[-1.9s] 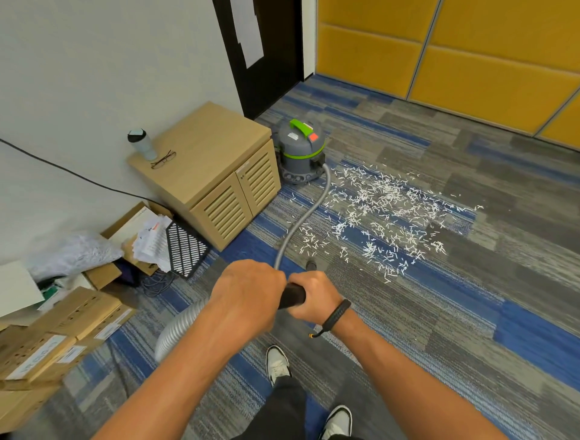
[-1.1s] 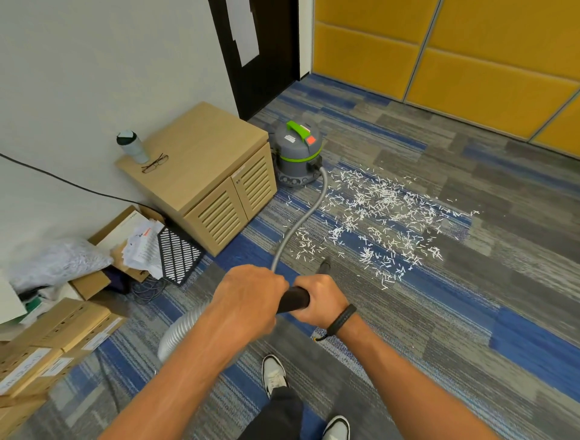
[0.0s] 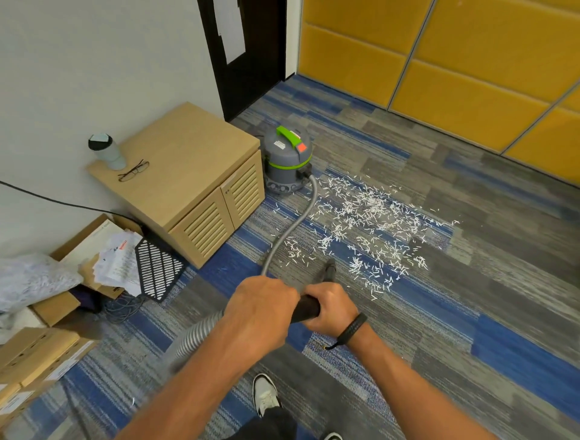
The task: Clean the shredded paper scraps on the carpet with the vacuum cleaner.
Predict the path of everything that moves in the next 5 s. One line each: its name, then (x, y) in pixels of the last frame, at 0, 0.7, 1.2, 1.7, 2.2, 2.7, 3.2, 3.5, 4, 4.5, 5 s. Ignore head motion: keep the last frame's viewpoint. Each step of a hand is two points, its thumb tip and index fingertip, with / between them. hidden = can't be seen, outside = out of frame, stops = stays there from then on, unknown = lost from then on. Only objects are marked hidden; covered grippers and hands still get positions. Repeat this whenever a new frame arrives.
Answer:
black vacuum wand with grey hose: (306, 308) (249, 287) (280, 285) (311, 281) (295, 288) (308, 291) (275, 284) (265, 260) (230, 257) (197, 253) (196, 258)
left hand: (283, 315)/(291, 292) (229, 288)/(239, 268) (265, 286)/(271, 268) (297, 283)/(306, 268) (284, 290)/(289, 272) (296, 295)/(301, 277) (261, 287)/(269, 268) (244, 262)/(250, 247) (212, 260)/(220, 240) (181, 254)/(195, 230) (175, 264)/(189, 245)
right hand: (300, 306)/(305, 306) (246, 291)/(251, 287) (271, 288)/(278, 286) (301, 281)/(310, 281) (284, 288)/(290, 288) (297, 291)/(306, 289) (265, 286)/(273, 285) (257, 263)/(262, 262) (226, 259)/(234, 259) (196, 256)/(207, 253) (198, 263)/(205, 258)

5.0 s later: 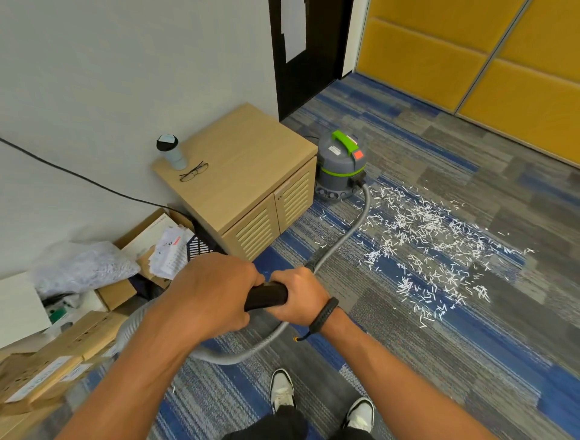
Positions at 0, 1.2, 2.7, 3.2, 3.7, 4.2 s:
black vacuum wand with grey hose: (268, 296) (272, 260) (344, 194) (350, 192) (350, 188) (369, 177)
left hand: (252, 307)/(265, 285) (252, 263)/(260, 248) (343, 194)/(346, 176) (352, 189)/(354, 173) (351, 188)/(351, 172) (365, 178)/(367, 163)
right hand: (265, 296)/(275, 293) (269, 261)/(275, 261) (336, 200)/(341, 201) (342, 199)/(348, 199) (342, 193)/(346, 193) (363, 184)/(366, 182)

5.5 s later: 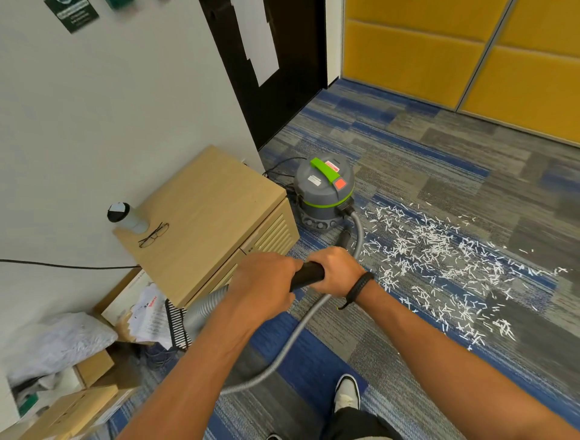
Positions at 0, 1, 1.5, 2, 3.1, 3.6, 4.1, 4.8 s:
black vacuum wand with grey hose: (309, 274) (273, 315) (252, 353) (217, 424) (230, 389) (286, 358) (309, 354) outside
left hand: (296, 284)/(303, 258) (257, 330)/(273, 295) (235, 374)/(256, 334) outside/(221, 408) (212, 418)/(229, 374) (270, 377)/(282, 336) (295, 366)/(309, 331) outside
right hand: (307, 277)/(312, 275) (273, 315)/(281, 310) (252, 347)/(262, 345) (224, 409)/(242, 403) (230, 380)/(241, 374) (287, 353)/(292, 347) (306, 349)/(314, 345) outside

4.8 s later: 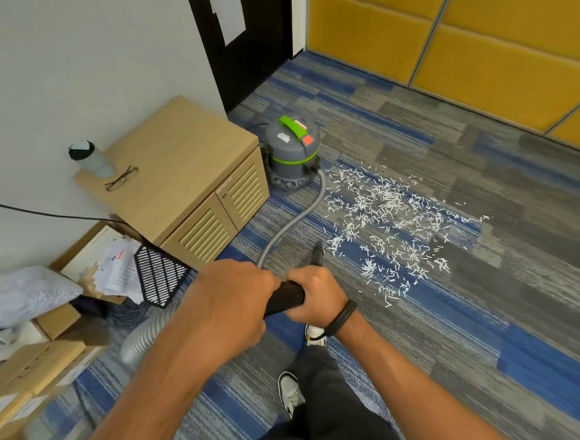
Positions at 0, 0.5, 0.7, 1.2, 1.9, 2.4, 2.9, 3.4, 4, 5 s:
black vacuum wand with grey hose: (286, 297) (311, 355) (333, 392) outside outside outside outside outside outside outside
left hand: (271, 298)/(283, 272) (294, 365)/(311, 334) (331, 417)/(347, 372) outside outside outside outside outside outside outside
right hand: (282, 295)/(291, 294) (302, 350)/(310, 344) (321, 382)/(331, 375) outside outside outside outside outside outside/(566, 430) outside

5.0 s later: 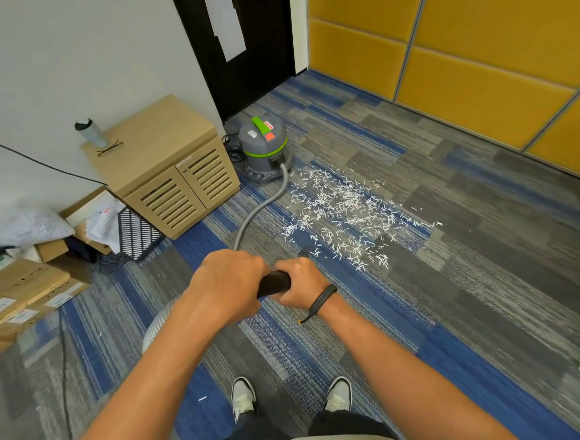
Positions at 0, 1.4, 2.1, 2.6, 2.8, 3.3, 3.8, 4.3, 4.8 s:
black vacuum wand with grey hose: (275, 284) (312, 290) (333, 288) (371, 284) (367, 284) (328, 276) (323, 265) (347, 248) (295, 232)
left hand: (258, 287)/(265, 274) (296, 295)/(306, 278) (322, 294)/(332, 276) (359, 288)/(369, 274) (354, 287)/(366, 274) (318, 283)/(329, 263) (310, 269)/(316, 251) (335, 250)/(344, 237) (284, 231)/(294, 214)
right hand: (269, 283)/(277, 282) (306, 288)/(318, 290) (325, 285)/(339, 288) (367, 286)/(379, 285) (364, 288)/(376, 286) (325, 276)/(334, 276) (317, 267)/(325, 265) (342, 251)/(356, 251) (295, 239)/(304, 235)

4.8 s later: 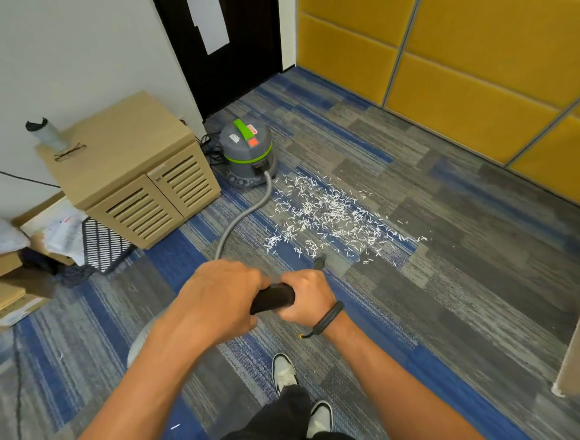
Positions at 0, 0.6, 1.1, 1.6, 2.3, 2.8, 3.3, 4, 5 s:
black vacuum wand with grey hose: (274, 298) (220, 284) (185, 278) (202, 280) (191, 271) (229, 267) (270, 265) (257, 261) (363, 266)
left hand: (260, 307)/(273, 283) (199, 288)/(215, 269) (162, 286)/(181, 266) (179, 289)/(190, 273) (169, 280)/(180, 262) (209, 273)/(220, 255) (252, 270)/(260, 256) (240, 265)/(254, 247) (350, 267)/(359, 256)
right hand: (275, 299)/(285, 295) (223, 286)/(234, 283) (189, 278)/(203, 274) (204, 282)/(209, 276) (197, 275)/(204, 267) (233, 272)/(241, 266) (270, 269)/(278, 264) (257, 266)/(267, 262) (355, 267)/(363, 269)

